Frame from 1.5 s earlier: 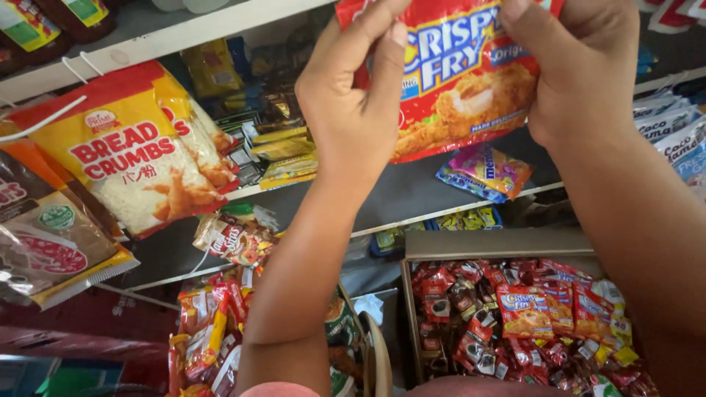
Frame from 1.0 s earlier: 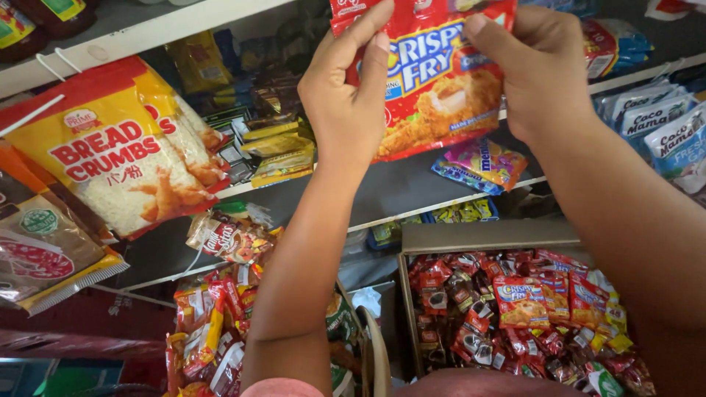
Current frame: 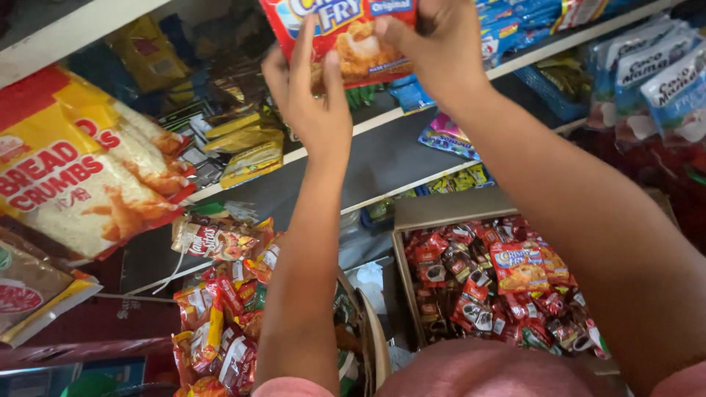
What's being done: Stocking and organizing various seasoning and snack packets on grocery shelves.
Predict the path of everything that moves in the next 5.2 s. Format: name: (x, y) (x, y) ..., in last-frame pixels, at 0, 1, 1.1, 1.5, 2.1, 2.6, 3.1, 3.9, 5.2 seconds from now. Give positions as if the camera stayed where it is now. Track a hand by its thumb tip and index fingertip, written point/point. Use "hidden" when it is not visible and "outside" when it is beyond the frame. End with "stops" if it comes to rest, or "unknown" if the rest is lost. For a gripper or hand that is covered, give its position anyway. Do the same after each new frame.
red Crispy Fry breading mix packet: (344, 26) hidden hidden hidden hidden hidden (317, 55) hidden hidden
red Crispy Fry breading mix packet: (518, 266) (518, 266) (518, 266) (487, 277) (516, 264) (482, 238) (416, 201) (354, 8) (355, 11)
left hand: (335, 55)/(307, 22) (551, 230)/(551, 223) (547, 243)/(545, 233) (499, 252)/(489, 228) (528, 251)/(522, 246) (490, 210)/(481, 209) (397, 184)/(390, 183) outside outside
right hand: (379, 22)/(382, 14) (592, 232)/(589, 234) (597, 257)/(595, 257) (568, 289)/(564, 289) (553, 263)/(563, 248) (525, 213)/(516, 217) (444, 173)/(442, 174) outside outside

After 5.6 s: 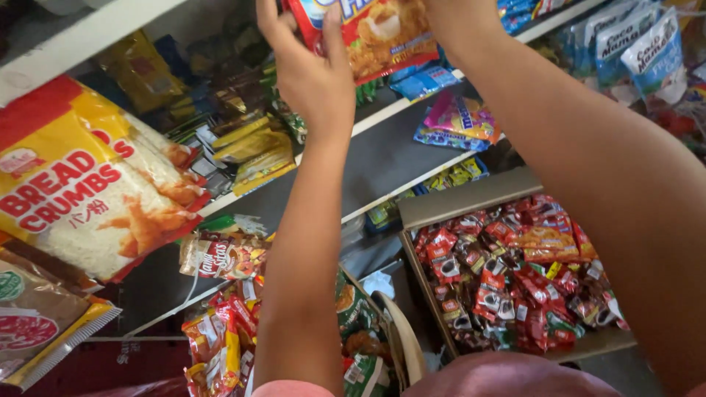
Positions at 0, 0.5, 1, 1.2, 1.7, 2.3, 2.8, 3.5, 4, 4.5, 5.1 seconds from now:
red Crispy Fry breading mix packet: (370, 24) (361, 63) hidden hidden hidden hidden hidden hidden hidden hidden hidden
red Crispy Fry breading mix packet: (584, 239) (584, 239) (584, 239) (584, 239) (569, 233) (569, 234) (544, 235) (429, 224) (364, 110) (361, 26) (349, 28)
left hand: (331, 13)/outside (402, 121)/(392, 113) (551, 215)/(549, 211) (572, 245)/(568, 237) (577, 249)/(568, 231) (590, 246)/(583, 244) (547, 248)/(537, 242) (417, 236)/(411, 230) (327, 116)/(312, 112) outside/(263, 24) outside/(268, 13)
right hand: outside/(428, 1) (463, 81)/(462, 86) (580, 229)/(579, 239) (591, 265)/(589, 266) (593, 271)/(590, 271) (610, 256)/(605, 255) (558, 227)/(547, 224) (455, 203)/(449, 208) (410, 70)/(403, 70) outside outside

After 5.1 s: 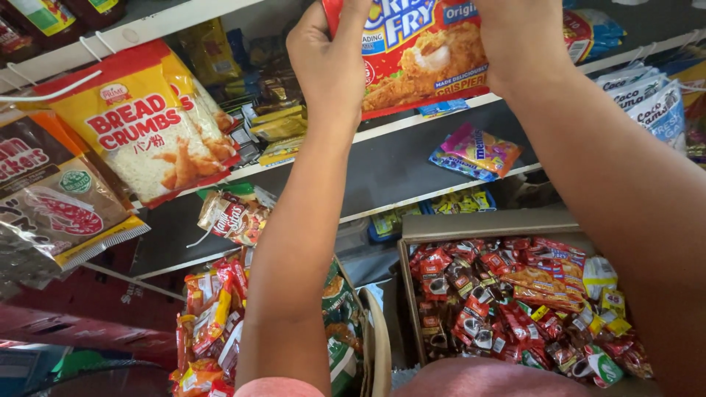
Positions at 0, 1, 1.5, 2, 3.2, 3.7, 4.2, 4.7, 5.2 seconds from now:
red Crispy Fry breading mix packet: (419, 42) (430, 47) (433, 42) (433, 50) (388, 57) (364, 94) stops
left hand: outside/(366, 17) outside outside outside (386, 64)/(360, 29) (465, 150)/(440, 119) (546, 281)/(546, 267) (527, 295)/(527, 279) (535, 295)/(527, 291)

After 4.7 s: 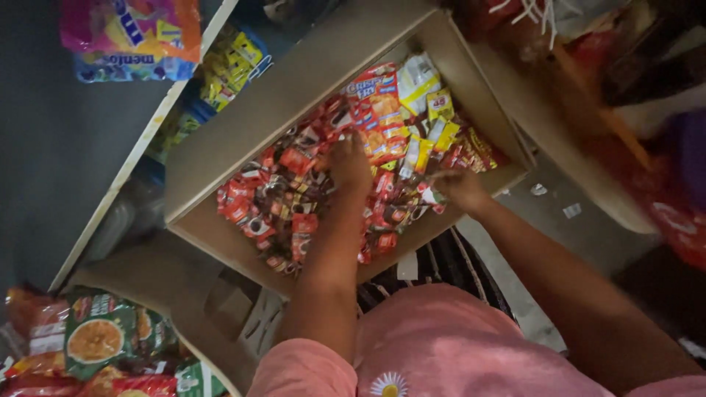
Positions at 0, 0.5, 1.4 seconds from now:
red Crispy Fry breading mix packet: (377, 139) (365, 129) (378, 236)
left hand: (363, 152)/(356, 129) (370, 152)/(362, 148) (351, 258)/(320, 234)
right hand: (433, 183)/(431, 181) (417, 174)/(414, 176) (388, 204)/(375, 206)

